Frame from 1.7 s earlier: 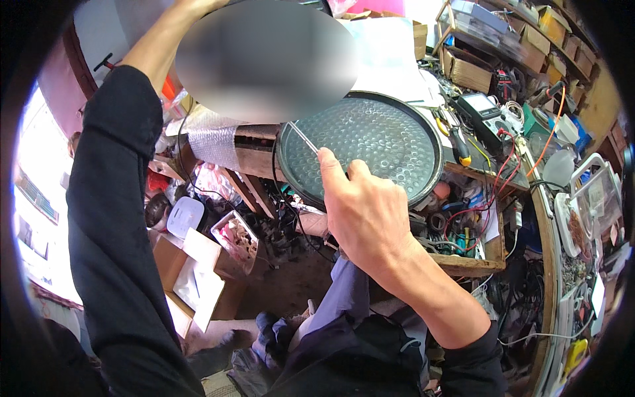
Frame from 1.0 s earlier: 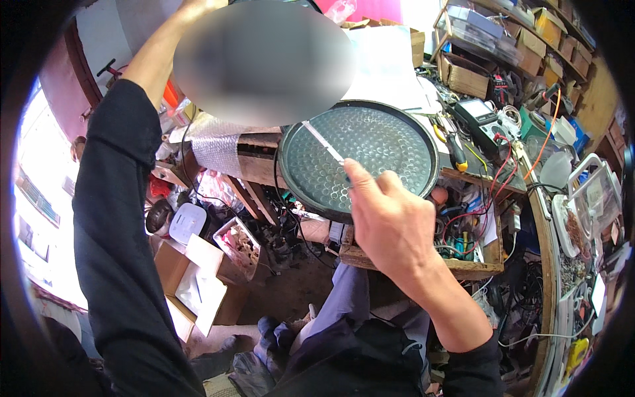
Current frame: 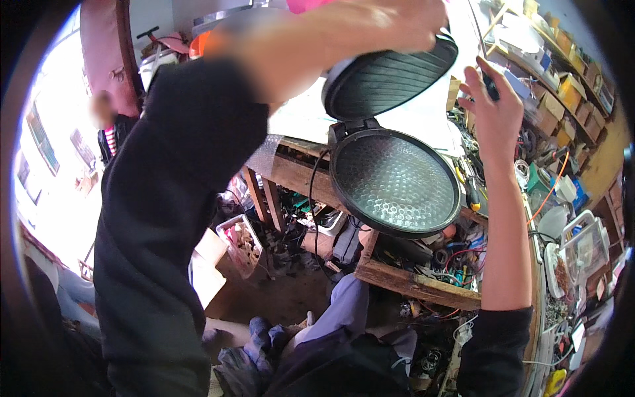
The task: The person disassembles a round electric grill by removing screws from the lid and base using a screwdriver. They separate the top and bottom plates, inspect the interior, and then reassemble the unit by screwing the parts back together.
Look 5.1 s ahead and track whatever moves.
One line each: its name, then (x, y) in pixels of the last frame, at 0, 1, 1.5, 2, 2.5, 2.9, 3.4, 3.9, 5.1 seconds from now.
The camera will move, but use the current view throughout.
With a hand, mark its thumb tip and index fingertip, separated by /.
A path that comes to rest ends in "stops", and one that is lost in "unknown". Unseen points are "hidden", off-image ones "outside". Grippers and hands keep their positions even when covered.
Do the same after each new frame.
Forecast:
round black electric grill: (391, 144) (409, 165) (412, 166) (410, 170) (410, 170) (408, 169) (412, 166) (424, 182) (439, 195)
green-handled screwdriver: (486, 67) hidden hidden hidden hidden hidden (496, 188) hidden hidden
left hand: (417, 34)/(420, 28) (480, 210)/(476, 191) (466, 205)/(462, 182) (465, 219)/(461, 203) (470, 219)/(468, 201) (467, 217)/(467, 200) (344, 184)/(348, 181) (389, 222)/(388, 217) (448, 258)/(436, 240)
right hand: (468, 67)/(475, 60) (488, 183)/(485, 177) (488, 192)/(487, 183) (484, 201)/(487, 194) (478, 198)/(484, 195) (475, 195)/(484, 189) (478, 189)/(486, 177) (490, 189)/(494, 171) (508, 188)/(509, 191)

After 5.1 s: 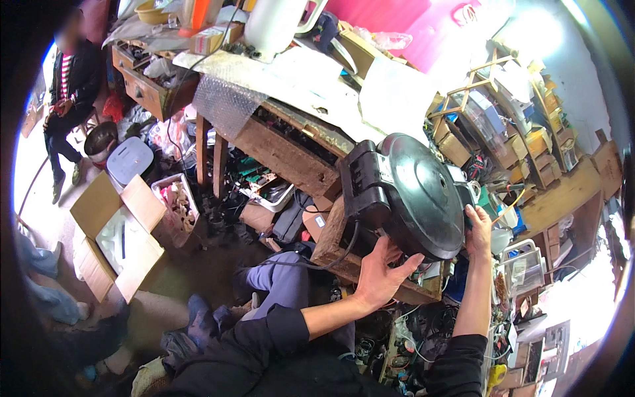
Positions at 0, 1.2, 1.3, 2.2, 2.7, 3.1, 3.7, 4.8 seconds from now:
round black electric grill: (409, 197) (416, 197) (415, 197) (430, 182) (434, 172) (410, 176) (408, 178) (398, 171)
left hand: (420, 257)/(405, 238) (423, 264)/(404, 242) (424, 264)/(405, 243) (447, 241)/(430, 224) (454, 224)/(431, 212) (417, 214)/(400, 204) (381, 218)/(376, 199) (347, 215)/(343, 204)
right hand: (468, 206)/(468, 208) (469, 213)/(465, 213) (469, 214)/(465, 214) (474, 202)/(466, 202) (475, 201)/(466, 196) (471, 199)/(467, 203) (479, 184)/(477, 192) outside

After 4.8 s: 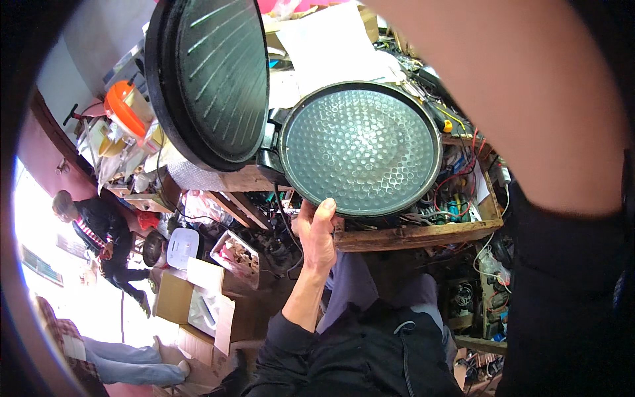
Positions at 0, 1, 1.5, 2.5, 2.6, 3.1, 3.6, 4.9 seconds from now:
round black electric grill: (322, 134) (299, 123) (278, 131) (308, 126) (308, 127) (300, 130) (294, 136) (284, 145)
green-handled screwdriver: hidden hidden hidden (446, 135) (435, 147) (421, 169) (407, 196) (419, 111)
left hand: (327, 200)/(327, 188) (323, 180)/(329, 173) (166, 101)/(172, 99) (161, 77)/(168, 103) (161, 75)/(166, 103) (160, 78)/(171, 83) (161, 76)/(174, 76) (164, 78)/(175, 79)
right hand: outside outside (146, 25)/(145, 23) (445, 160)/(447, 154) (433, 174)/(439, 166) (413, 207)/(425, 197) (392, 239)/(403, 229) (422, 136)/(420, 126)

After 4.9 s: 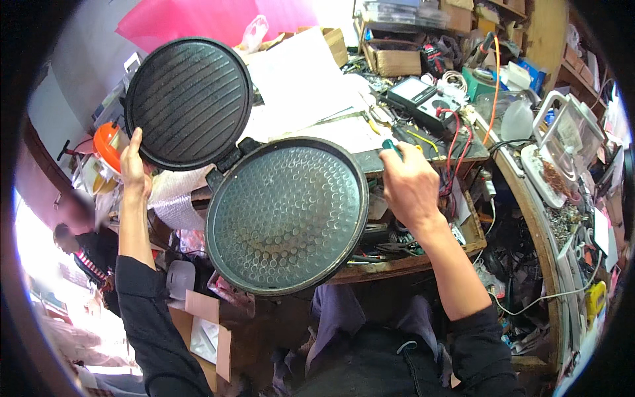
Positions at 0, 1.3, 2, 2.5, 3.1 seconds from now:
round black electric grill: (260, 184) (272, 166) (281, 157) (283, 154) (280, 159)
black and yellow screwdriver: (400, 132) (400, 132) (400, 132) (406, 123) (380, 193)
left hand: (139, 128)/(151, 126) (165, 93)/(172, 102) (164, 94)/(169, 98) (170, 90)/(174, 96) (164, 93)/(171, 101)
right hand: (392, 167)/(389, 157) (371, 208)/(361, 189) (400, 173)/(413, 154) (419, 131)/(420, 121) (414, 204)/(409, 188)

